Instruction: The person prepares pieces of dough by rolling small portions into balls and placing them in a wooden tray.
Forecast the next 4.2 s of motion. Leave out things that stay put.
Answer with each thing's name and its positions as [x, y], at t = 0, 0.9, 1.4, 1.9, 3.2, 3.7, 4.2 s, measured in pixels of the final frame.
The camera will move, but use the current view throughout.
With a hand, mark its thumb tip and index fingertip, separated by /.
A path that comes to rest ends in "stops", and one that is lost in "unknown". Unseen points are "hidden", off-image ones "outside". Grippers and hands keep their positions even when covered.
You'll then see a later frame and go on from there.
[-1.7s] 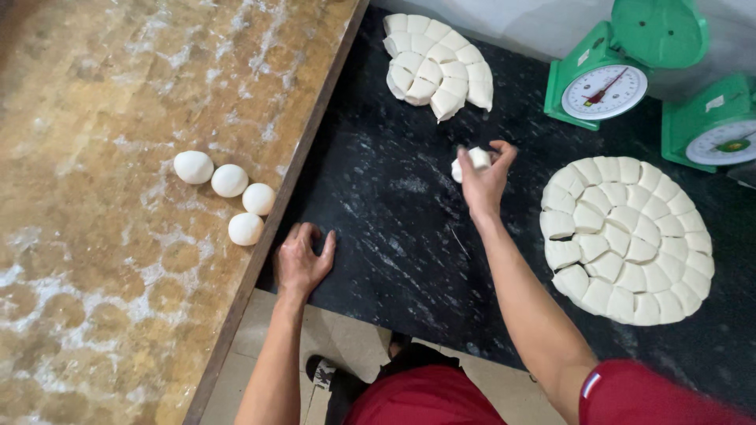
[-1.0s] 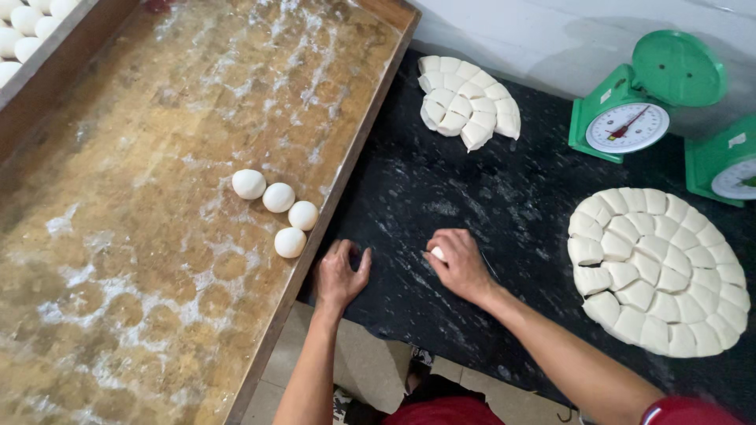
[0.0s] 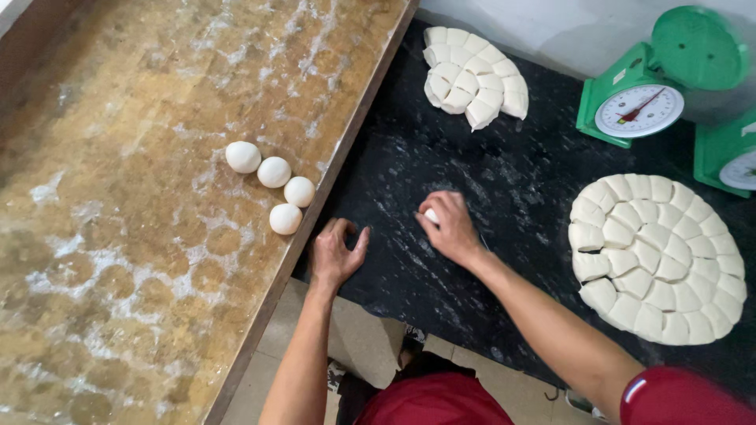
white dough piece: [432, 216] [456, 185] [268, 198] [255, 201] stops
white dough piece: [436, 89] [436, 89] [436, 89] [436, 89] [428, 177] [447, 186] [424, 207]
right hand: [416, 208]/[426, 203] [439, 191]/[452, 173] [278, 213]/[264, 182] [401, 107]/[400, 108] [409, 175]/[421, 169] [422, 188]/[436, 182] [404, 209]/[411, 201]

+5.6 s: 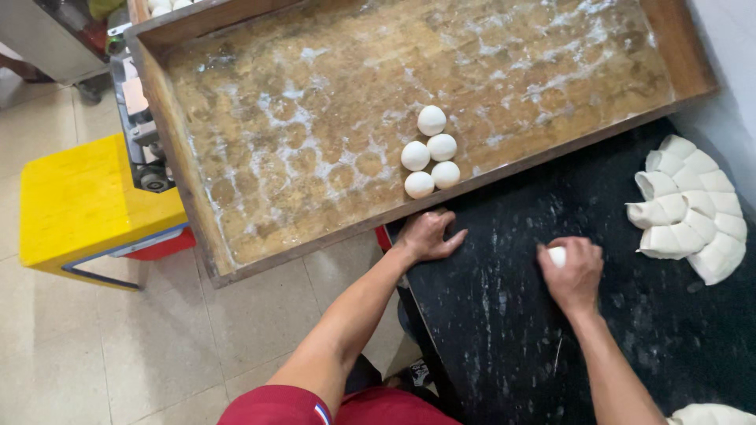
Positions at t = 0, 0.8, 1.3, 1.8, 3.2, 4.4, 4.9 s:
white dough piece: [558, 256] [461, 124] [419, 94] stops
white dough piece: [660, 242] [660, 242] [660, 242] [660, 242] [553, 306] [600, 292] [619, 287]
left hand: [465, 235]/[447, 231] [463, 236]/[449, 231] [473, 238]/[459, 232] [491, 233]/[470, 231] stops
right hand: [540, 243]/[552, 243] [450, 139]/[469, 112] [471, 108]/[488, 87] [663, 256]/[660, 270] [542, 290]/[555, 292] [582, 271]/[599, 280] [599, 269]/[609, 277]

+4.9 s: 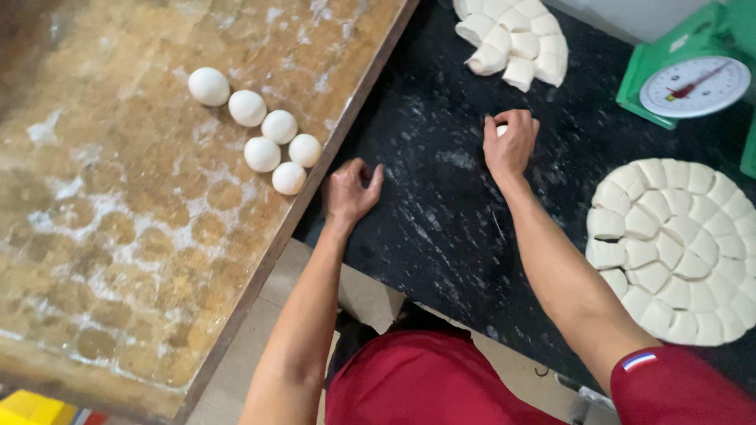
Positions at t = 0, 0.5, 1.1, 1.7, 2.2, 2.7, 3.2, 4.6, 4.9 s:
white dough piece: [503, 130] [427, 132] [218, 135] stops
white dough piece: [486, 60] [486, 60] [486, 60] [475, 52] [471, 128] [439, 165] [439, 155] [497, 117] [490, 138]
right hand: [481, 128]/[492, 129] [413, 153]/[420, 123] [262, 131]/[251, 82] [482, 26]/[491, 38] [463, 129]/[492, 113] [416, 161]/[432, 156] [414, 154]/[431, 148] [477, 106]/[490, 110] [469, 147]/[484, 123]

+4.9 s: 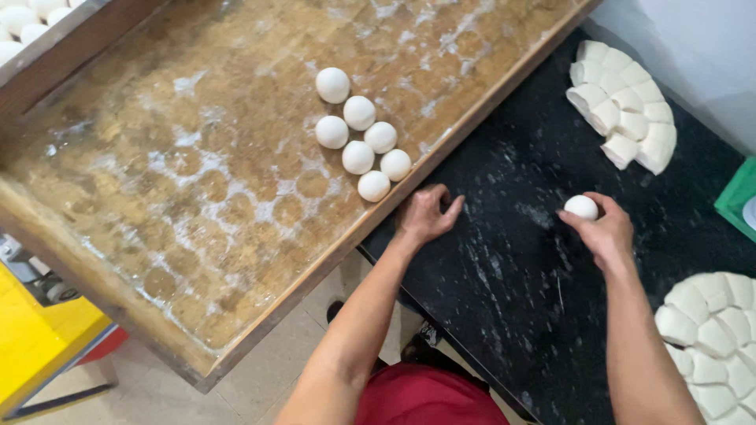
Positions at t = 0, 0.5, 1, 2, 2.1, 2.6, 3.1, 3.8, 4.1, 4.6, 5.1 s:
white dough piece: [580, 209] [322, 98] [314, 106] stops
white dough piece: [620, 149] [620, 149] [620, 149] [589, 212] [559, 226] [534, 248] [530, 246] [562, 199] [530, 230] [559, 209] [367, 196]
left hand: [462, 200]/[446, 203] [464, 200]/[455, 182] [460, 195]/[446, 198] [463, 200]/[447, 202] [463, 200]/[447, 202] [467, 202]/[451, 203] [468, 202]/[451, 203] [468, 199]/[452, 203] [469, 197]/[451, 203] [472, 195]/[453, 199] [472, 196]/[451, 192]
right hand: [560, 212]/[581, 194] [322, 118]/[309, 77] [514, 119]/[527, 106] [580, 207]/[603, 200] [553, 219]/[561, 213] [521, 239]/[532, 233] [515, 236]/[526, 230] [538, 189]/[552, 191] [516, 221]/[526, 217] [537, 214]/[558, 196] [366, 214]/[364, 177]

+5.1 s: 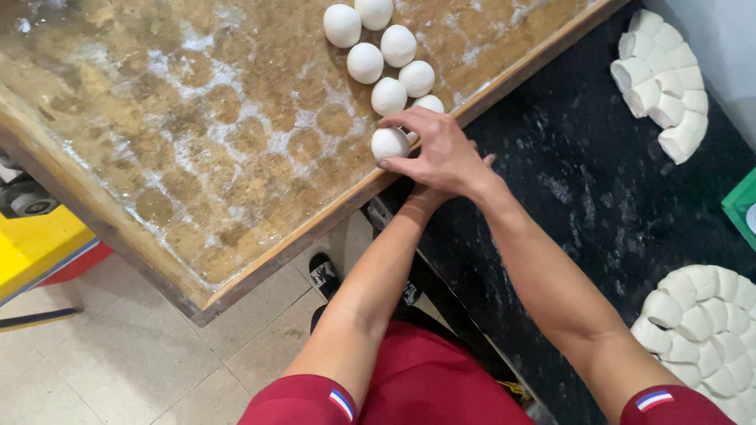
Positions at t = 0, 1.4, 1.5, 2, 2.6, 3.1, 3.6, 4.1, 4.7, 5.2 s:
white dough piece: [390, 144] [366, 157] stops
white dough piece: [679, 143] [637, 206] [634, 215] [529, 184] [587, 235] [583, 213] [614, 215] [607, 216] [587, 196] [587, 189]
white dough piece: [692, 124] [647, 184] [638, 189] [520, 160] [552, 216] [511, 188] [500, 161] stops
left hand: [492, 162]/[470, 155] [487, 165]/[467, 164] [488, 164]/[467, 164] [491, 189]/[524, 159] [503, 190]/[517, 158] [499, 191]/[522, 169] [513, 190]/[512, 141] [489, 178]/[490, 147] stops
right hand: [386, 164]/[389, 122] [638, 189]/[652, 193] [631, 199]/[647, 199] [520, 177]/[538, 162] [590, 226]/[586, 212] [585, 200]/[579, 194] [596, 195]/[610, 202] [586, 201]/[602, 206] [573, 180]/[587, 189] [575, 176]/[584, 186]

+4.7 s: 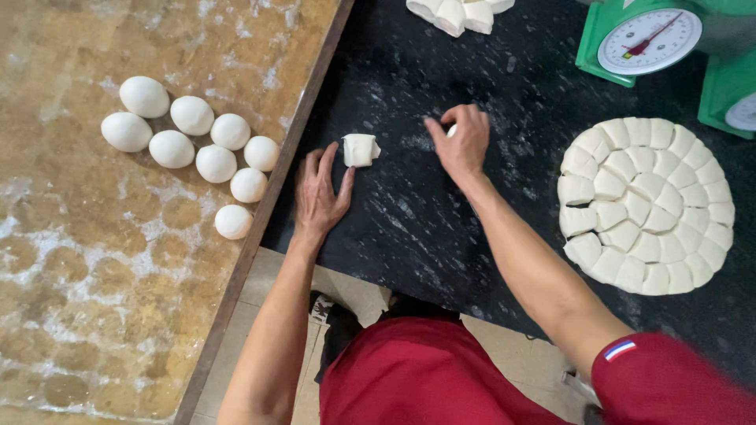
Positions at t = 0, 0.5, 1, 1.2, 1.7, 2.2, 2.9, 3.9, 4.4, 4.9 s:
white dough piece: [454, 130] [451, 124] [464, 119] [479, 140] [193, 194] [194, 201] stops
white dough piece: [359, 150] [359, 150] [359, 150] [359, 150] [359, 150] [359, 150] [443, 134] [433, 149] [434, 130] [453, 107]
left hand: [352, 171]/[335, 144] [352, 171]/[334, 144] [354, 170]/[331, 141] [353, 170]/[330, 142] [349, 166]/[325, 136] [327, 172]/[326, 157] [330, 165]/[327, 154] [335, 171]/[324, 154] stops
right hand: [431, 125]/[447, 126] [431, 121]/[443, 125] [450, 114]/[461, 113] [461, 150]/[475, 125] [198, 214]/[162, 181] [340, 114]/[338, 103] [419, 134]/[428, 130] [411, 150]/[422, 143] [410, 132]/[421, 125] [428, 107]/[442, 103]

